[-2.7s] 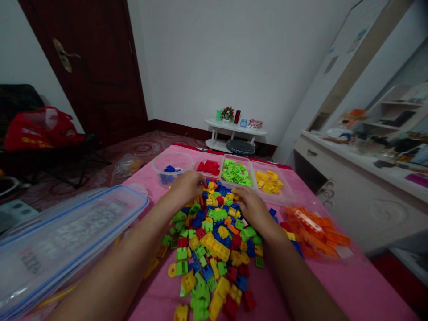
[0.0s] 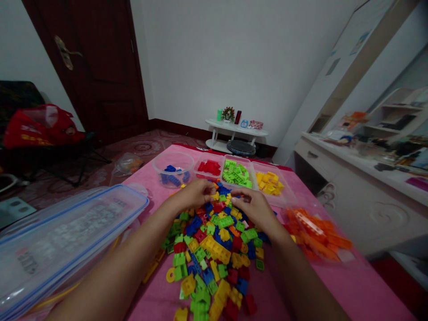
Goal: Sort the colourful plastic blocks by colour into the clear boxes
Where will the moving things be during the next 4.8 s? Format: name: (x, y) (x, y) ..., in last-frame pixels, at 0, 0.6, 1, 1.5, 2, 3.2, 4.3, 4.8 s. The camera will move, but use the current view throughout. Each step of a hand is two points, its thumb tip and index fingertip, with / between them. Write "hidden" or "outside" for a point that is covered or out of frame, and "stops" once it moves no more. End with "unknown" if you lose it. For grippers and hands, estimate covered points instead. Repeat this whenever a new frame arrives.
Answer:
long yellow block: (215, 250) (215, 250) (215, 250) (215, 250) (215, 250) (246, 187) hidden hidden
few small yellow blocks: hidden (245, 188) (234, 195) (236, 199) hidden hidden hidden hidden
left hand: (212, 198)/(212, 198) (207, 201)/(215, 195) (217, 192)/(218, 190) (238, 194)/(230, 189) (225, 218)/(227, 210) (229, 200)/(227, 202) (234, 201)/(232, 202) (227, 198)/(227, 197)
right hand: (232, 200)/(229, 194) (238, 192)/(241, 192) (230, 199)/(230, 196) (229, 200)/(226, 195) unknown

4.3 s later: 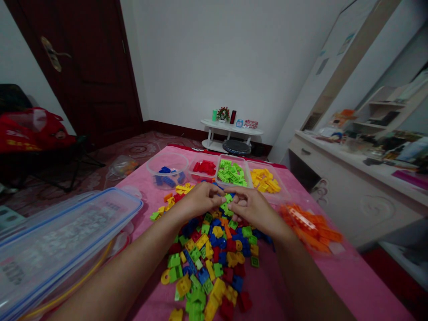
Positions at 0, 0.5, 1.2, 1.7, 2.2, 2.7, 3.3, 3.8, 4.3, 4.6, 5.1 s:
small yellow block: hidden hidden hidden hidden (229, 202) (228, 204) (249, 183) hidden hidden hidden hidden
left hand: (227, 200)/(226, 201) (221, 197)/(221, 196) (220, 208)/(224, 197) (220, 210)/(229, 207) (220, 212)/(225, 212) (228, 197)/(225, 186) (227, 194)/(226, 189) (227, 201)/(229, 200) (228, 203)/(231, 202) (222, 199)/(227, 198) (216, 206)/(222, 198)
right hand: (230, 205)/(222, 191) (246, 217)/(244, 217) (228, 205)/(220, 189) (234, 206)/(232, 203) (231, 207)/(233, 209) (227, 207)/(224, 190) (243, 186)/(244, 179) (254, 219)/(256, 211) (245, 217)/(240, 208) (231, 212)/(228, 207) (228, 215)/(228, 207)

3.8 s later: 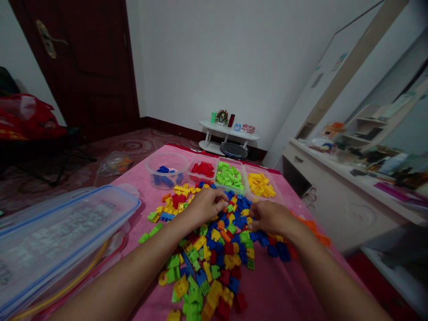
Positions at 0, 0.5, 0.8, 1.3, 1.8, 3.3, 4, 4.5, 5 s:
left hand: (226, 204)/(228, 203) (227, 206)/(230, 205) (221, 201)/(226, 201) (214, 208)/(221, 201) (221, 204)/(226, 199) (214, 213)/(214, 206) (223, 189)/(228, 196) (201, 214)/(199, 211) (209, 214)/(203, 213)
right hand: (251, 222)/(252, 215) (242, 220)/(237, 211) (229, 215)/(227, 209) (227, 218)/(227, 209) (236, 206)/(240, 204) (240, 233)/(237, 230) (229, 196)/(227, 195) (223, 213)/(220, 210) (226, 207)/(224, 201)

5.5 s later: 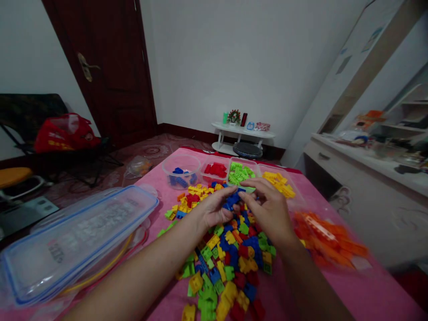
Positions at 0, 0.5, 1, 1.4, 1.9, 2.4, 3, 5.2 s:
handful of blue blocks: (231, 201) (180, 152) (182, 172) hidden hidden hidden hidden hidden
handful of blue blocks: hidden hidden hidden hidden (218, 194) hidden hidden (207, 177)
left hand: (237, 188)/(242, 192) (185, 144)/(186, 147) (214, 206)/(218, 196) (213, 198)/(213, 200) (231, 183)/(231, 190) (211, 211)/(215, 211) (232, 199)/(236, 194) (216, 166)/(214, 167)
right hand: (242, 192)/(239, 185) (253, 187)/(250, 186) (244, 194)/(239, 193) (247, 201)/(241, 200) (278, 228)/(270, 222) (273, 234)/(265, 223) (266, 211)/(266, 212) (252, 188)/(256, 186)

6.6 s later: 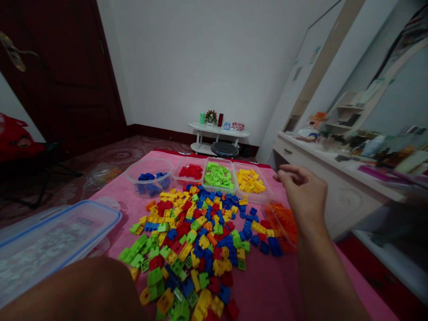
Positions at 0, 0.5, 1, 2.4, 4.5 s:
pile of mixed colourful blocks: (196, 245) (196, 245) (192, 256) (194, 252) (199, 244)
right hand: (280, 171)/(279, 166) (265, 173)/(264, 168) (240, 208)/(239, 196) (251, 252)/(248, 229) (146, 233)/(160, 213)

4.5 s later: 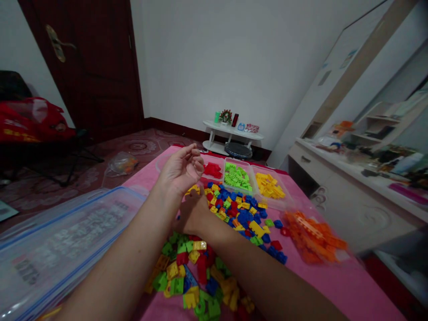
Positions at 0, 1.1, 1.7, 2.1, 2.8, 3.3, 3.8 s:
pile of mixed colourful blocks: (221, 241) (236, 231) (237, 233) (231, 234) (236, 233) (233, 245) (233, 245)
left hand: (197, 147)/(194, 148) (182, 146)/(178, 147) (179, 145)/(174, 146) (179, 145)/(174, 146) (181, 146)/(177, 147) (213, 164)/(210, 165) (214, 224)/(220, 220)
right hand: (176, 224)/(185, 207) (185, 245)/(184, 225) (178, 228)/(185, 219) (170, 209)/(168, 203) (168, 258)/(168, 243) (231, 207)/(232, 210) unknown

